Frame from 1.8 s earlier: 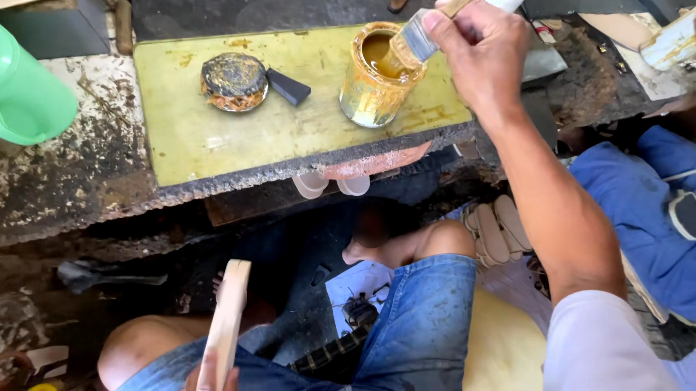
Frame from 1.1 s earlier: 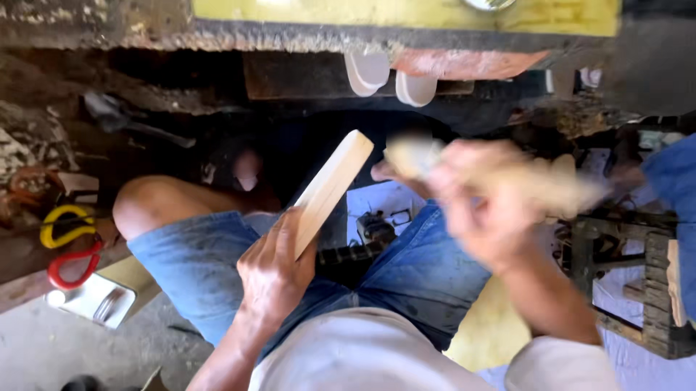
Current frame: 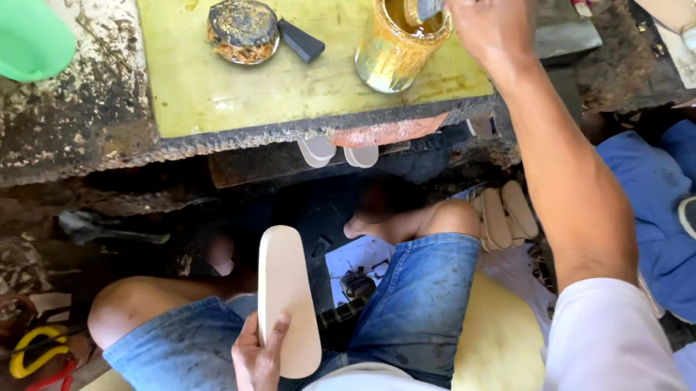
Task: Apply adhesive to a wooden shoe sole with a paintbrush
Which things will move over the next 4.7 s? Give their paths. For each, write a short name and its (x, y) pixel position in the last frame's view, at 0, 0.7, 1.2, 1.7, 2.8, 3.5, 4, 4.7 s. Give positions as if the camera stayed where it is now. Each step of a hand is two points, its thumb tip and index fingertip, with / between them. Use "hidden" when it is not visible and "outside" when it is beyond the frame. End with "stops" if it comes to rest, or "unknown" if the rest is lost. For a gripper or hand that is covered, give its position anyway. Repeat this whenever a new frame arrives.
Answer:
stacked pair of beige shoe soles: (287, 302) (301, 260) (297, 270) (294, 284) (299, 267) (293, 298) (295, 258) (309, 271)
wooden-handled paintbrush: (433, 7) (351, 254) (467, 124) (461, 7) (383, 264) outside (479, 78) (382, 193)
left hand: (283, 317)/(275, 308) (298, 293)/(275, 273) (292, 307)/(273, 292) (288, 313)/(267, 296) (292, 308)/(274, 290) (296, 319)/(279, 291) (289, 292)/(271, 271) (303, 302)/(291, 280)
right hand: outside/(514, 19) (329, 262)/(330, 247) (427, 126)/(420, 120) outside/(493, 6) (362, 253)/(368, 243) outside/(508, 59) (438, 70)/(450, 109) (367, 194)/(369, 198)

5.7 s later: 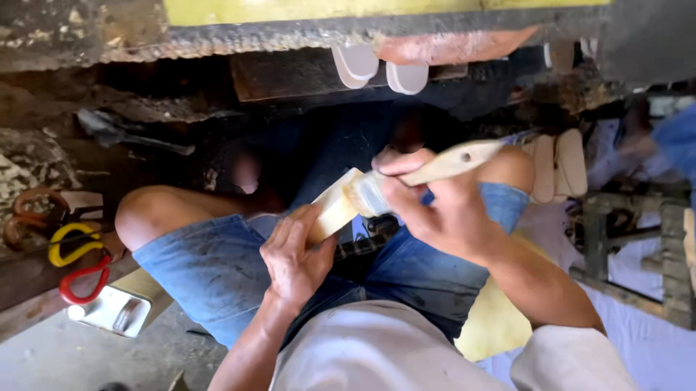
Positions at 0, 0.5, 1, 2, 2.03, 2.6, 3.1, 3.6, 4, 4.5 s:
stacked pair of beige shoe soles: (334, 206) (348, 207) (322, 214) (328, 221) (328, 220) (305, 217) (326, 191) (344, 197) stops
wooden-handled paintbrush: (419, 176) (432, 158) outside (371, 243) (378, 233) outside (534, 68) (404, 157) (386, 231) (382, 233)
left hand: (329, 229)/(319, 203) (341, 224)/(331, 207) (325, 228)/(303, 205) (339, 230)/(328, 216) (338, 230)/(328, 215) (313, 234)/(300, 210) (320, 235)/(301, 224) (336, 238)/(318, 241) (341, 237)/(318, 238) (341, 235)/(316, 233)
right hand: (402, 170)/(400, 154) (403, 165)/(404, 158) outside (356, 240)/(350, 234) (359, 232)/(354, 226) outside (505, 67)/(481, 75) (382, 164)/(385, 160) (361, 229)/(354, 221) (356, 229)/(351, 218)

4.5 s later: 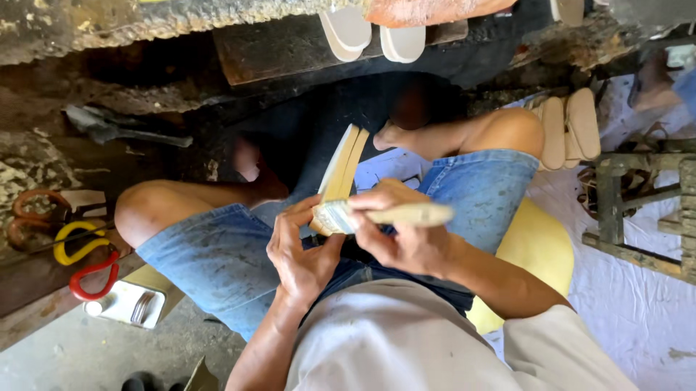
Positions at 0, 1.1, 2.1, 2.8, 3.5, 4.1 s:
stacked pair of beige shoe soles: (339, 177) (320, 182) (326, 203) (316, 221) (313, 207) (310, 186)
wooden-handled paintbrush: (381, 215) outside (372, 192) (412, 146) (418, 149) hidden
left hand: (342, 220)/(316, 221) (314, 240)/(290, 242) (326, 241)/(303, 246) (357, 263)/(326, 221) (336, 228)/(329, 214) (301, 211)/(306, 190)
right hand: (354, 213)/(348, 201) outside/(510, 6) (348, 210)/(345, 196) (405, 143)/(403, 129) (388, 154)/(388, 144) outside

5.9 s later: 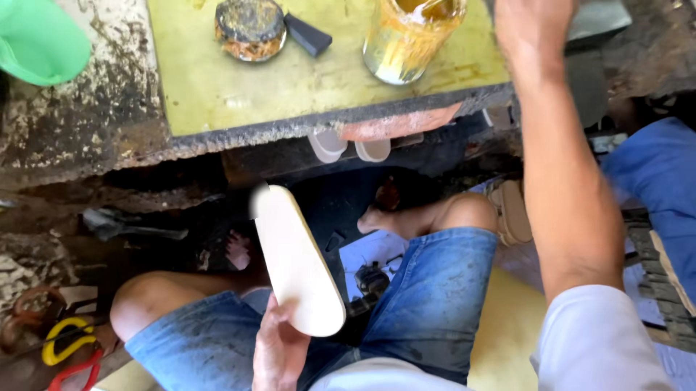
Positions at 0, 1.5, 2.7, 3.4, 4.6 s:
stacked pair of beige shoe soles: (298, 261) (310, 273) (229, 327) (316, 256) (300, 208)
wooden-handled paintbrush: hidden (370, 210) (368, 256) (399, 231) hidden
left hand: (293, 309)/(292, 276) (295, 318)/(311, 305) (306, 319)/(294, 307) (374, 341)/(357, 297) (300, 238)/(285, 221)
right hand: outside/(480, 12) (359, 215)/(355, 211) (355, 259)/(351, 257) (377, 254)/(389, 211) unknown

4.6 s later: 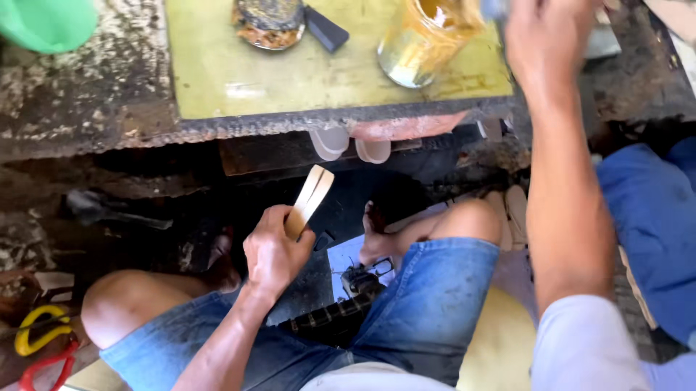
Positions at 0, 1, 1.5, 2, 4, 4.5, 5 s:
stacked pair of beige shoe soles: (308, 202) (317, 205) (320, 207) (323, 219) (309, 210) stops
wooden-handled paintbrush: hidden (358, 216) (378, 173) hidden (496, 14) (365, 215) (373, 209)
left hand: (306, 231)/(292, 214) (313, 234)/(300, 217) (313, 237)/(302, 218) (326, 222)/(315, 216) (313, 219)/(301, 208) (322, 225)/(305, 211) (321, 225)/(305, 211)

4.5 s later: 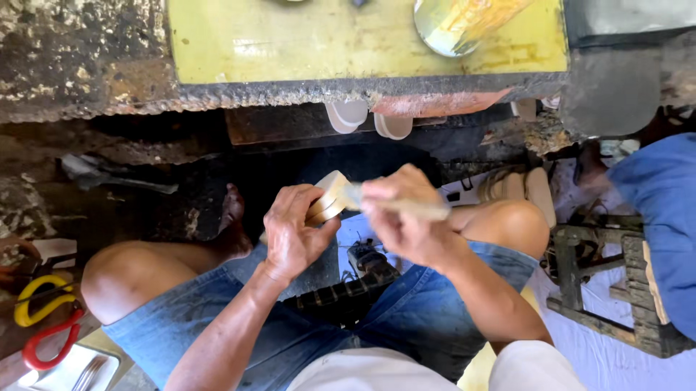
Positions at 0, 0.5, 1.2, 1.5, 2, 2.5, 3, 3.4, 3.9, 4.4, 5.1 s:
stacked pair of beige shoe soles: (325, 199) (328, 194) (336, 203) (338, 202) (342, 210) (342, 209) (339, 209) (323, 219) (334, 218) (343, 219) (331, 220)
wooden-handled paintbrush: (389, 203) (397, 195) outside outside (401, 234) (384, 224) (392, 200) outside (624, 20) (399, 247) (513, 244)
left hand: (339, 206)/(321, 191) (337, 206)/(321, 191) (340, 216)/(328, 197) (337, 217)/(327, 200) (347, 222)/(335, 209) (352, 224)/(339, 209) (345, 226)/(335, 207) (324, 235)/(318, 207) (321, 247)/(312, 228) (330, 251)/(317, 232) (314, 301)/(286, 313)
right hand: (372, 189)/(367, 184) (371, 191)/(368, 182) outside outside (379, 224)/(375, 227) (370, 218)/(369, 211) (384, 198)/(385, 199) outside (573, 17)/(571, 10) (381, 228)/(380, 219) (470, 245)/(463, 227)

